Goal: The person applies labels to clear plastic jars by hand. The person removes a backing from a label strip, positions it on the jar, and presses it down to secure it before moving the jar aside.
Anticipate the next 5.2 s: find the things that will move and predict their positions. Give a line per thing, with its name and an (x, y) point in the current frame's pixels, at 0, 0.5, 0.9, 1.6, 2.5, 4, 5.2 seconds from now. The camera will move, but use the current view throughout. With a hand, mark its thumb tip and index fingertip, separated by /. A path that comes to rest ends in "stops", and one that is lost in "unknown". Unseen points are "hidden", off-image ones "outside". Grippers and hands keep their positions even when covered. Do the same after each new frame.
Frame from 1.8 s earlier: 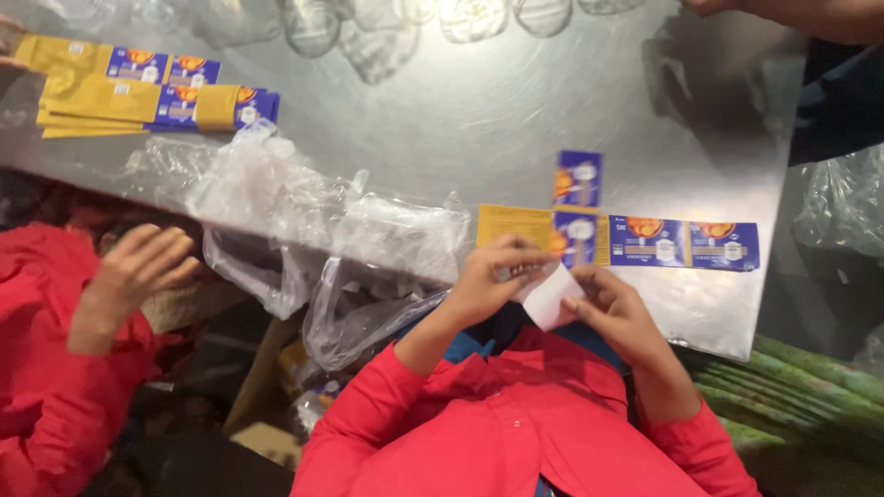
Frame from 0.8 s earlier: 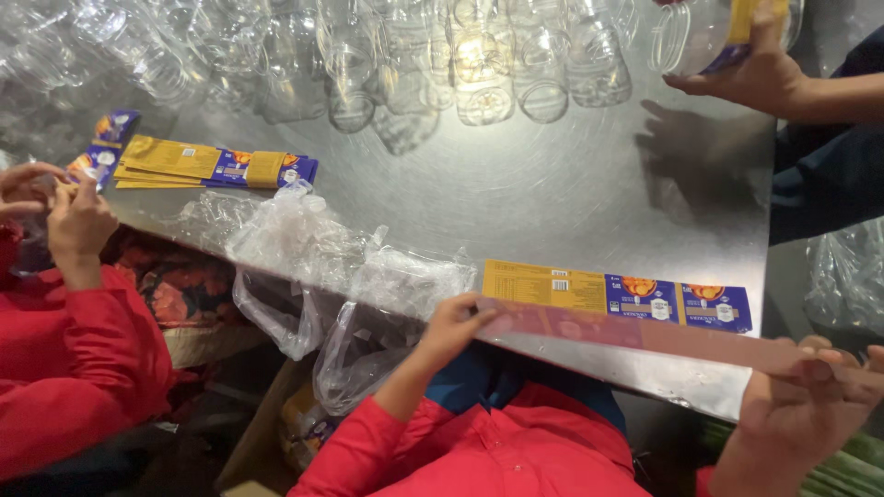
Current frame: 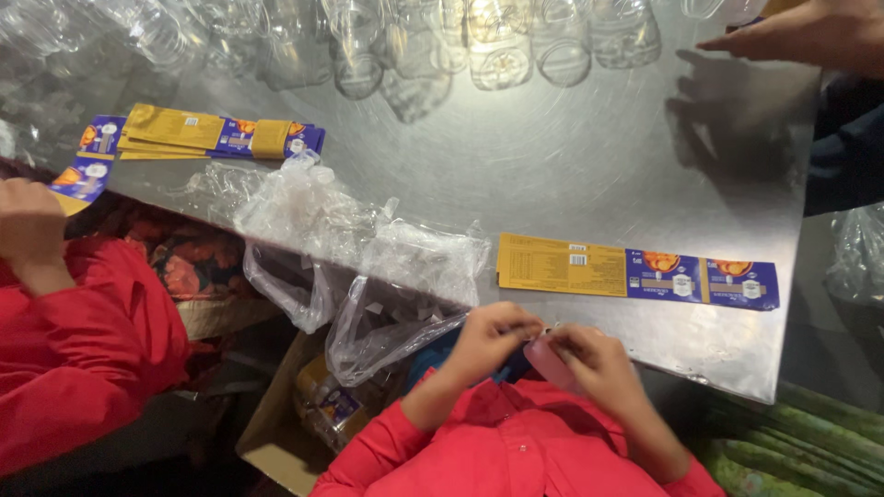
yellow and purple label strip: (550, 363) (575, 369) (522, 310) (636, 303) (524, 394) (550, 267) (330, 409)
clear plastic jar: hidden hidden hidden (341, 8) (528, 387) (517, 272) (302, 407)
left hand: (531, 330)/(537, 321) (387, 306)/(389, 307) (514, 301)/(508, 282) (379, 82)/(371, 55) (491, 376)/(544, 327) (545, 299)/(502, 238) (330, 376)/(303, 371)
right hand: (563, 350)/(557, 339) (589, 349)/(577, 339) (533, 315)/(517, 304) (661, 317)/(658, 306) (559, 388)/(548, 372) (543, 375)/(561, 348) (550, 290)/(550, 270)

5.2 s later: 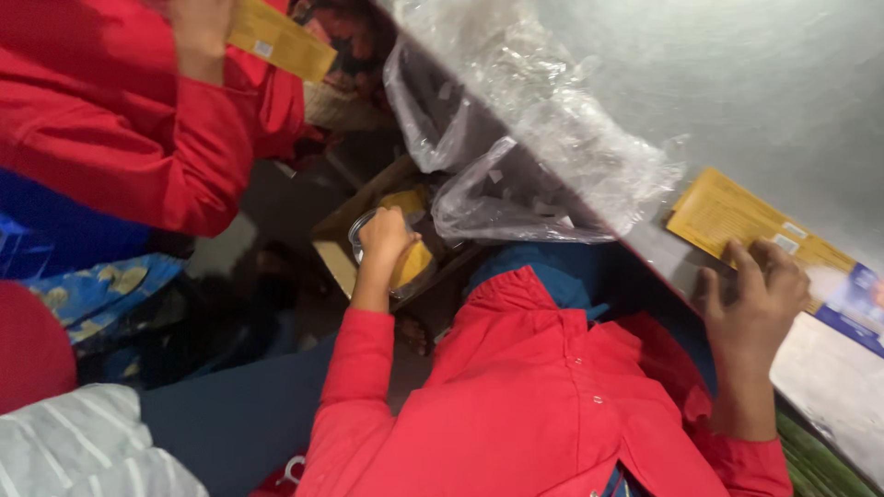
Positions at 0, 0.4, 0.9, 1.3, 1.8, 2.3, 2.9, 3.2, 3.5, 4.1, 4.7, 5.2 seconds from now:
clear plastic jar: (391, 251) (354, 234) (334, 244) stops
yellow and purple label strip: (787, 251) (761, 225) (763, 283) (757, 301) (751, 301) outside (691, 372) (692, 353) (686, 355) (688, 354) (690, 361) (686, 354)
left hand: (421, 234)/(398, 216) (377, 228)/(382, 220) (592, 263)/(595, 235) (716, 340)/(746, 326) (686, 272)/(693, 281) (646, 255)/(644, 260) (696, 345)/(713, 317) (715, 358)/(729, 316) (700, 346)/(715, 323) (697, 338)/(712, 321) (503, 174)/(505, 168) (515, 203)/(526, 182)
right hand: (712, 276)/(733, 256) (750, 277)/(744, 271) (721, 320)/(733, 313) (693, 350)/(700, 337) (751, 355)/(765, 336) outside (687, 352)/(691, 336) (687, 350)/(700, 332) (685, 347)/(692, 330) (696, 346)/(697, 330) (723, 379)/(712, 364) (713, 336)/(701, 319)

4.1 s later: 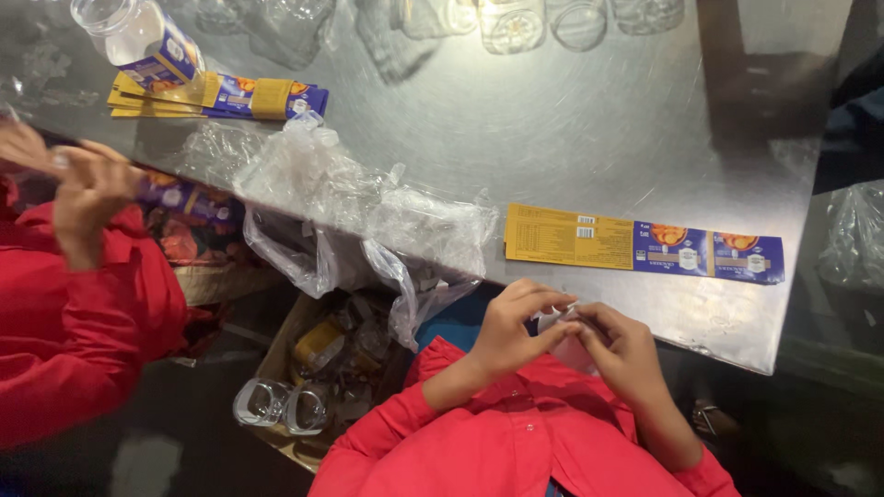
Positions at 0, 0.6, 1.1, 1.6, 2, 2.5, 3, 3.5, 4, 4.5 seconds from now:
yellow and purple label strip: (566, 338) (574, 343) (570, 340) (578, 291) (671, 299) (671, 287) (536, 344) (538, 344) (563, 242) (587, 226)
clear plastic jar: hidden hidden hidden hidden outside (421, 6) (529, 350) (535, 351) (580, 254) (584, 205)
left hand: (563, 322)/(564, 304) (381, 265)/(382, 259) (392, 285)/(392, 264) (515, 184)/(519, 159) outside outside (511, 297)/(539, 289) (484, 352)/(543, 290) (517, 255)/(510, 200) (560, 246)/(535, 204)
right hand: (581, 328)/(575, 315) (609, 343)/(597, 335) (587, 314)/(574, 304) (602, 312)/(597, 290) (700, 33)/(683, 30) outside (577, 341)/(572, 321) (569, 343)/(557, 325) (592, 303)/(618, 268) (575, 323)/(606, 300)

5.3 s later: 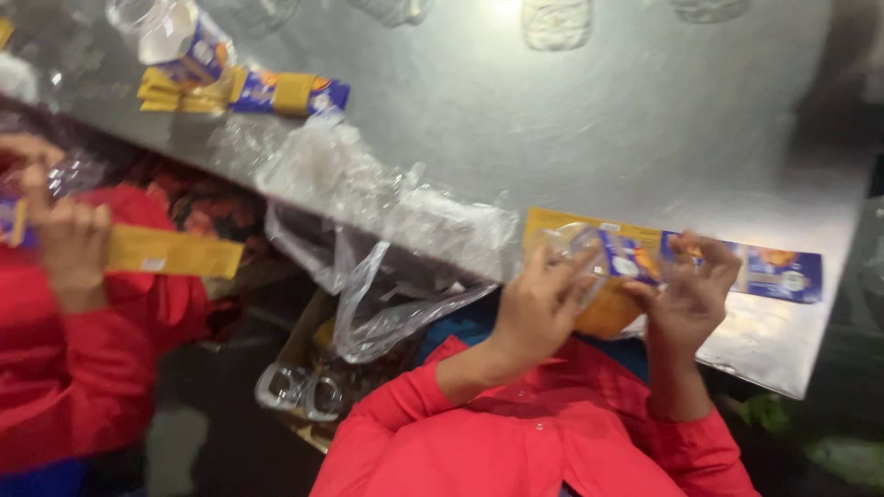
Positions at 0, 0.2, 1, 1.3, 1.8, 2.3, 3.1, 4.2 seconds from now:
yellow and purple label strip: (617, 276) (586, 267) (337, 368) (285, 389) (285, 389) (285, 389) hidden hidden
clear plastic jar: (601, 273) (543, 269) (329, 374) (281, 397) (281, 397) (281, 397) hidden hidden
yellow and purple label strip: (668, 257) (668, 257) (569, 212) (634, 240) (602, 250) (624, 244) (633, 362) (561, 332)
left hand: (591, 283)/(599, 244) (574, 293)/(569, 251) (296, 324)/(270, 311) (492, 280)/(490, 251) (565, 297)/(573, 279) (552, 295)/(563, 276) (575, 320)/(563, 299) (551, 324)/(538, 319)
right hand: (622, 288)/(649, 263) (609, 286)/(620, 225) (588, 257)/(582, 244) (589, 266)/(592, 262) (578, 310)/(574, 296) (624, 305)/(623, 292) (618, 332)/(634, 295) (569, 327)/(559, 297)

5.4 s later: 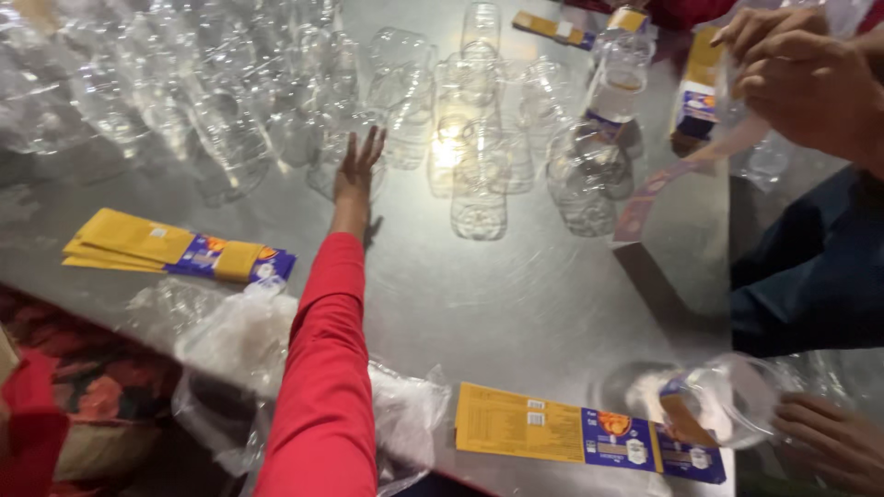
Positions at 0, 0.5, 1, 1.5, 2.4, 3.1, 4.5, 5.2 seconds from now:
yellow and purple label strip: hidden (689, 478) outside outside (561, 457) outside (427, 346) (427, 346)
clear plastic jar: (345, 159) (479, 374) outside outside (552, 432) (579, 476) (428, 317) (428, 317)
yellow and purple label strip: (587, 435) (587, 435) (587, 435) (587, 435) (587, 435) (587, 435) (573, 434) (593, 480)
left hand: (350, 174)/(370, 152) (444, 332)/(448, 310) outside/(515, 484) outside/(527, 481) (546, 461)/(513, 388) (557, 470)/(546, 419) (469, 468)/(483, 454) (488, 473)/(498, 473)
right hand: (769, 453)/(735, 412) (691, 445)/(694, 435) outside outside outside (576, 482)/(602, 474) (526, 470)/(533, 453) outside

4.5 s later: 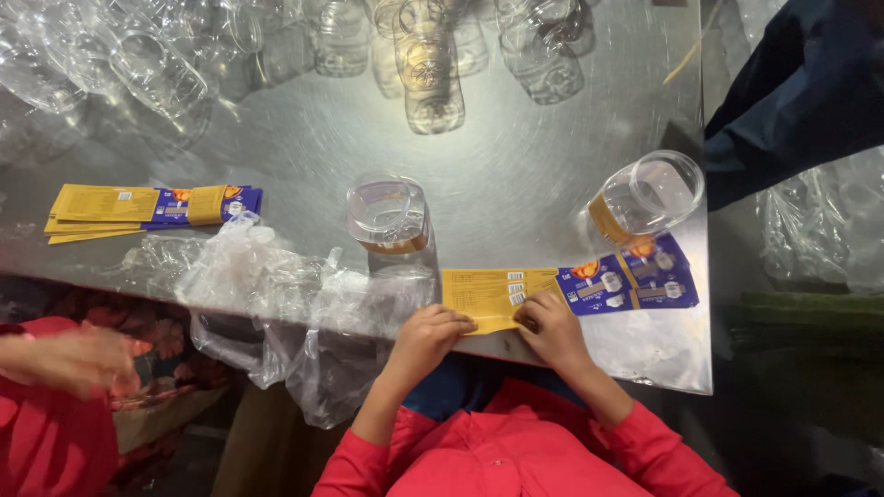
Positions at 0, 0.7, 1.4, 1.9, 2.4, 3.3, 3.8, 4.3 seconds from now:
yellow and purple label strip: (552, 290) (574, 323) (621, 323) (533, 388) (540, 363) (530, 310) (652, 326) (695, 349)
clear plastic jar: hidden hidden hidden hidden hidden hidden (463, 99) (474, 210)
left hand: (463, 339)/(472, 324) (477, 338)/(487, 335) (458, 333)/(464, 330) (514, 361)/(510, 344) (407, 352)/(416, 354) (508, 288)/(503, 248) (513, 67)/(476, 50) (501, 168)/(491, 122)
right hand: (515, 331)/(519, 315) (528, 360)/(518, 355) (740, 328)/(802, 311) (524, 367)/(519, 354) (548, 354)/(537, 348) (543, 338)/(539, 313) (658, 338)/(652, 321) (716, 339)/(734, 322)

